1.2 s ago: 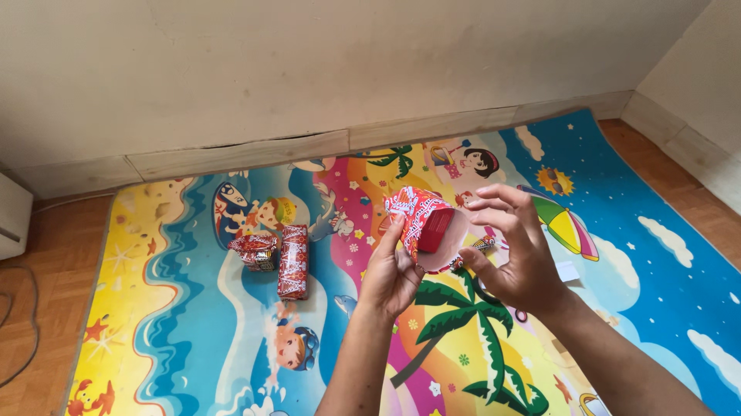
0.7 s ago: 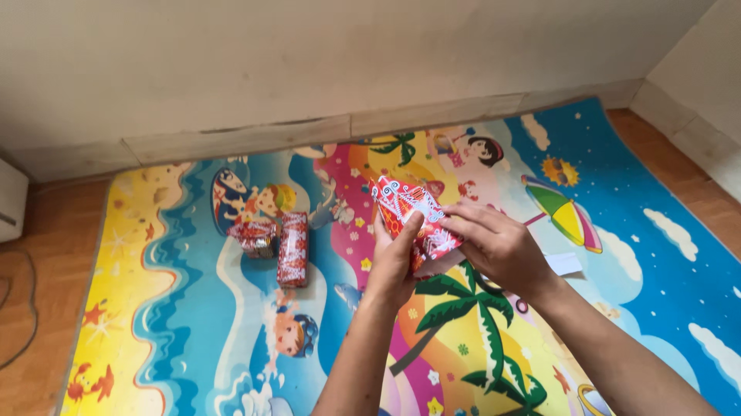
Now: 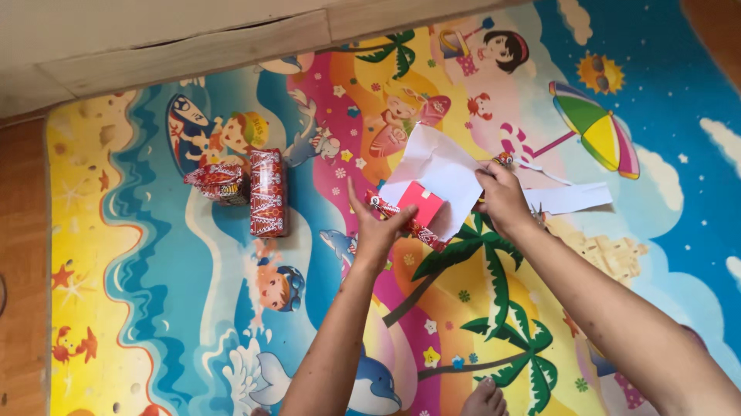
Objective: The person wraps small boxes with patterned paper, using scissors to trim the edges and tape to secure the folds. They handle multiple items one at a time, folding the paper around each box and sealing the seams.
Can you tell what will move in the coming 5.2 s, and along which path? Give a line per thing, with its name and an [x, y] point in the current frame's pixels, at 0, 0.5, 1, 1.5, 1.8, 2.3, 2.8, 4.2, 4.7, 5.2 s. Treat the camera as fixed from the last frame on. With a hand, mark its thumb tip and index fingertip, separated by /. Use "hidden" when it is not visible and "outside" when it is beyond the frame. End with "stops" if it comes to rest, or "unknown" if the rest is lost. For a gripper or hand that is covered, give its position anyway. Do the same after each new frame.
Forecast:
red patterned wrapping paper sheet with white back: [431, 183] [423, 199] [452, 172] [446, 193] [431, 200] [414, 202] [413, 201] [406, 200] [433, 222] [405, 210]
small red box: [420, 205] [376, 221] [366, 212] stops
scissors with black and red handles: [538, 216] [538, 216] [538, 216] [538, 216] [538, 216] [547, 226] [545, 243] [475, 239] [513, 229] [493, 230]
left hand: [411, 208]/[355, 179] [394, 231]/[365, 207] [428, 229]/[389, 206] [417, 224]/[416, 219] [405, 224]/[409, 222] [401, 232]/[397, 226] [413, 232]/[399, 227] [410, 236]/[394, 231] [413, 236]/[409, 235] [421, 243]/[423, 244]
right hand: [477, 172]/[468, 167] [466, 182]/[460, 180] [479, 190]/[466, 187] [481, 216]/[463, 219] [486, 237]/[476, 241] [534, 247]/[547, 243] [531, 259]/[540, 242] [450, 243]/[478, 230] [484, 236]/[494, 224] [475, 235]/[478, 241]

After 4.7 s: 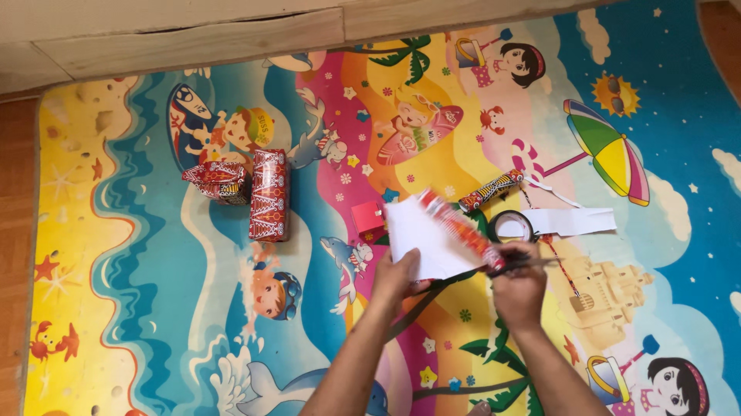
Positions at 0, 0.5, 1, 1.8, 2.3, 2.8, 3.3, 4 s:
red patterned wrapping paper sheet with white back: [435, 239] [406, 223] [403, 216] [407, 214] [418, 222] stops
scissors with black and red handles: [521, 265] [499, 255] [458, 285] [460, 285] [463, 283] [467, 285] [469, 284] [475, 292]
left hand: [414, 252]/[409, 249] [421, 260]/[423, 260] [432, 261]/[428, 256] [433, 265]/[426, 254] [440, 272]/[436, 260] [441, 275]/[437, 265] [445, 278]/[442, 269] [400, 246]/[402, 221]
right hand: [489, 259]/[500, 248] [479, 254]/[481, 259] [441, 303]/[446, 286] [442, 305]/[439, 298] [442, 297]/[440, 298] [445, 302]/[442, 304] [445, 298]/[463, 312] [453, 314]/[460, 313]

